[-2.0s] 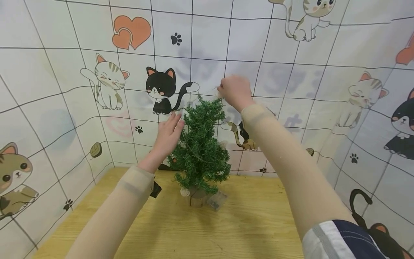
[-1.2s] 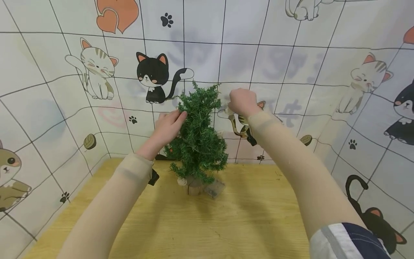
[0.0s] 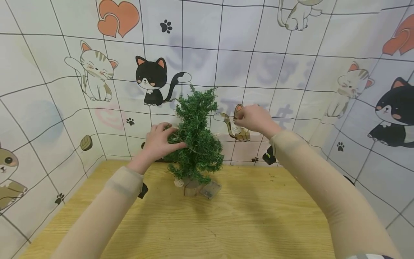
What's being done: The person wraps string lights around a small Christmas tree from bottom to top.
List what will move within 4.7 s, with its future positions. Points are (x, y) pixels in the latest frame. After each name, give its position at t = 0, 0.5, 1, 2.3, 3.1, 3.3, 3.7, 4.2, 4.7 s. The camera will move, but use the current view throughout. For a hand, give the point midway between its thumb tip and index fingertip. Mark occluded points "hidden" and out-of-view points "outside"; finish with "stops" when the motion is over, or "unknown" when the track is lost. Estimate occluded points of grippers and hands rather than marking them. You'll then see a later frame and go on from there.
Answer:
small green Christmas tree: (197, 141) (202, 142) (209, 142) (215, 140) stops
string lights with white woven balls: (210, 135) (219, 132) (224, 129) (218, 135) (216, 137) (216, 137) (215, 136) (213, 132) (201, 123)
left hand: (184, 137) (191, 140) (200, 141) (232, 149) (237, 144) (236, 144) (221, 146) (199, 124) (186, 93)
right hand: (243, 122) (241, 125) (243, 120) (240, 126) (229, 129) (228, 130) (228, 131) (229, 119) (227, 87)

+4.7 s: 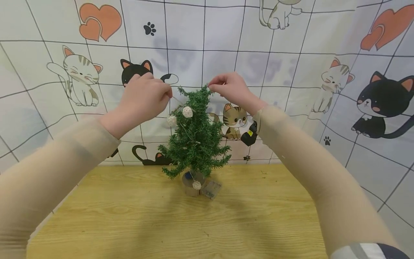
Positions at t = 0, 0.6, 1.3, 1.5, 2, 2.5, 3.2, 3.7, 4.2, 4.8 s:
left hand: (169, 94) (174, 90) (190, 81) (193, 81) (197, 90) (197, 87) (198, 92) stops
right hand: (211, 87) (202, 84) (199, 85) (197, 87) (197, 87) (197, 88) (214, 94) (210, 113) (211, 108) (208, 106)

